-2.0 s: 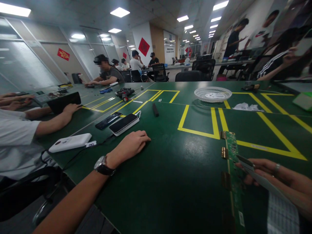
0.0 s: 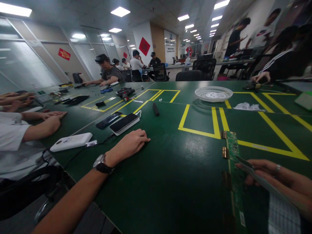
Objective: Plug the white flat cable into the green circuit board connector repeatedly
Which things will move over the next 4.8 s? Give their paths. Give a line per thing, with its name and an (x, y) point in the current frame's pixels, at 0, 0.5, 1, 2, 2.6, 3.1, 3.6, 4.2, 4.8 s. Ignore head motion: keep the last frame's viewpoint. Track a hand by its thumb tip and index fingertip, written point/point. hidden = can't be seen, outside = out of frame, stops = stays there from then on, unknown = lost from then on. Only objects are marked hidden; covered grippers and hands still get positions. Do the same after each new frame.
white flat ribbon cable: hidden hidden (281, 196) (302, 187) (300, 190) (276, 184) (279, 186) (271, 187) (269, 187)
left hand: (146, 141)/(151, 143) (145, 135)/(148, 133) (146, 139)/(151, 137) (250, 161)/(258, 159) (248, 162)/(254, 161) (251, 159)/(250, 149) (265, 172)/(258, 150) (259, 171)/(258, 165) (262, 169)/(260, 165)

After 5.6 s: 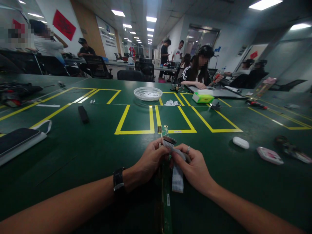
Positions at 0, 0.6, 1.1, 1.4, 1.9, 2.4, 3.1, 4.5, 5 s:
white flat ribbon cable: (178, 159) (180, 159) (181, 159) (181, 159) (181, 159) (182, 159) (182, 159) (185, 156) (184, 153)
left hand: (174, 150)/(174, 148) (174, 150)/(174, 145) (172, 150)/(172, 147) (171, 150)/(171, 148) (172, 150)/(169, 149) (174, 151)/(174, 145) (174, 151)/(173, 148) (171, 151)/(169, 142) (72, 149)/(73, 149)
right hand: (173, 154)/(171, 158) (174, 151)/(173, 155) (174, 151)/(172, 156) (174, 152)/(173, 156) (174, 153)/(174, 158) (175, 151)/(175, 157) (174, 152)/(174, 157) (177, 148)/(176, 154) (177, 148)/(175, 154)

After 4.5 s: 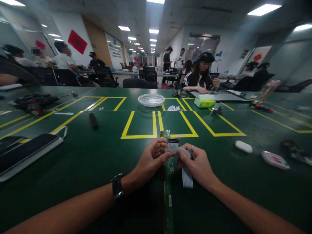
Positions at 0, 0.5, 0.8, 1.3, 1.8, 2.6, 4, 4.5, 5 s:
white flat ribbon cable: (185, 159) (184, 156) (184, 157) (183, 159) (182, 161) (181, 162) (182, 165) (189, 150) (187, 130)
left hand: (171, 154)/(170, 146) (85, 152)/(86, 152) (76, 158)/(75, 160) (81, 158)/(77, 163) (79, 160)/(84, 163) (68, 167)/(64, 170) (69, 173)/(81, 160) unknown
right hand: (177, 151)/(177, 157) (177, 151)/(176, 157) (176, 152)/(174, 155) (175, 154)/(175, 157) (174, 157)/(172, 157) (174, 159)/(172, 157) (172, 161)/(170, 164) (186, 142)/(178, 144) (192, 139)/(183, 129)

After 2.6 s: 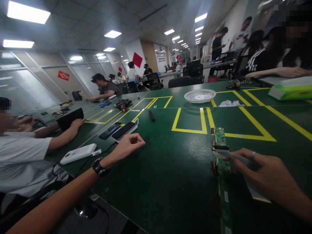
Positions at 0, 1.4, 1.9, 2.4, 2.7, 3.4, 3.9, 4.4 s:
white flat ribbon cable: (244, 166) (253, 166) (297, 153) (279, 128) (268, 150) (268, 173) (265, 172) (264, 171)
right hand: (232, 160)/(229, 158) (230, 162)/(226, 164) (253, 143)/(239, 144) (264, 141)/(247, 128) (246, 153)/(244, 144) (241, 159)/(240, 155) (241, 158)/(234, 156) (241, 161)/(235, 159)

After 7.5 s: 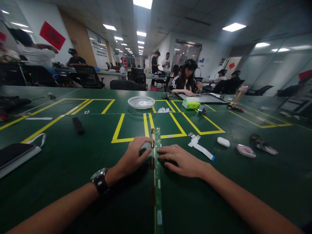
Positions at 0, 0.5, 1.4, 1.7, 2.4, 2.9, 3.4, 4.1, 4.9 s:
long green circuit board: (157, 172) (155, 179) (155, 179) (155, 179) (154, 175) (175, 136) (176, 134) (154, 171) (155, 178)
white flat ribbon cable: (199, 146) (186, 147) (165, 169) (166, 169) (192, 145) (192, 145) (192, 145) (192, 145) (172, 168)
left hand: (150, 149)/(153, 144) (155, 161)/(156, 149) (157, 165)/(158, 150) (157, 167)/(160, 151) (151, 149)/(152, 138) (144, 140)/(147, 136) (145, 141)/(149, 138) (151, 155)/(155, 146) (158, 168)/(159, 149)
right hand: (166, 163)/(158, 158) (186, 140)/(182, 139) (164, 157)/(159, 157) (163, 158)/(158, 158) (165, 159)/(151, 158) (191, 135)/(187, 133) (189, 135)/(187, 131) (166, 169)/(155, 168) (166, 156)/(161, 152)

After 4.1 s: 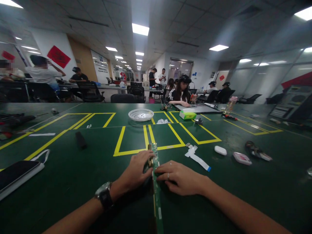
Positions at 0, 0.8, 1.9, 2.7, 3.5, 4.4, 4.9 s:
long green circuit board: (156, 184) (157, 191) (157, 191) (171, 149) (163, 160) (157, 192) (157, 192)
white flat ribbon cable: (195, 157) (173, 178) (172, 182) (185, 155) hidden (191, 155) (181, 161)
left hand: (152, 167)/(156, 158) (159, 181)/(159, 161) (159, 182)/(161, 161) (145, 153)/(149, 149) (144, 153)/(149, 150) (159, 178)/(158, 158) (160, 178)/(159, 157)
right hand: (167, 181)/(156, 181) (167, 168)/(162, 163) (164, 171)/(159, 168) (183, 145)/(182, 143) (177, 154)/(171, 149) (175, 160)/(169, 157) (183, 164)/(170, 160)

